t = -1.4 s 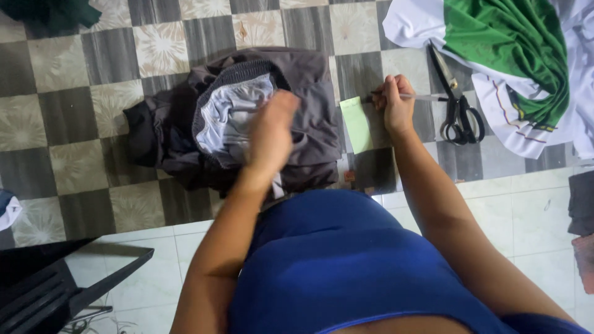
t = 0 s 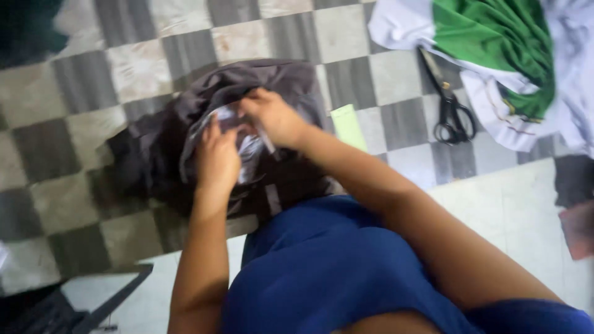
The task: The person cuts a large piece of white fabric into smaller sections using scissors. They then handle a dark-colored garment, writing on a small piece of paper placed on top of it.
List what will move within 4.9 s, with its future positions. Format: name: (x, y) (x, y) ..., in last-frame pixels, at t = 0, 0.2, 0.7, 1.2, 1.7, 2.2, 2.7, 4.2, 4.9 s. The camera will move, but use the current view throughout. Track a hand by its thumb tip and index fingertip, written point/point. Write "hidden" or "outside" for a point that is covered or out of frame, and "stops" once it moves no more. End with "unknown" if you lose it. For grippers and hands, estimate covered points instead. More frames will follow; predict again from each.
clear ballpoint pen: (262, 135) (267, 140) (312, 141) (386, 113) (392, 110) (373, 117) (374, 115) (397, 99) (395, 96)
left hand: (233, 137)/(237, 132) (231, 138)/(236, 129) (229, 140)/(237, 128) (339, 162)/(351, 149) (336, 160)/(346, 148) (335, 162)/(346, 148) (334, 159)/(346, 146) (324, 158)/(339, 144) (235, 142)/(238, 132)
right hand: (238, 127)/(243, 115) (241, 131)/(249, 121) (280, 124)/(268, 117) (356, 98)/(364, 104) (364, 92)/(367, 106) (349, 106)/(354, 115) (351, 107)/(355, 113) (373, 85)/(372, 103) (371, 83)/(366, 101)

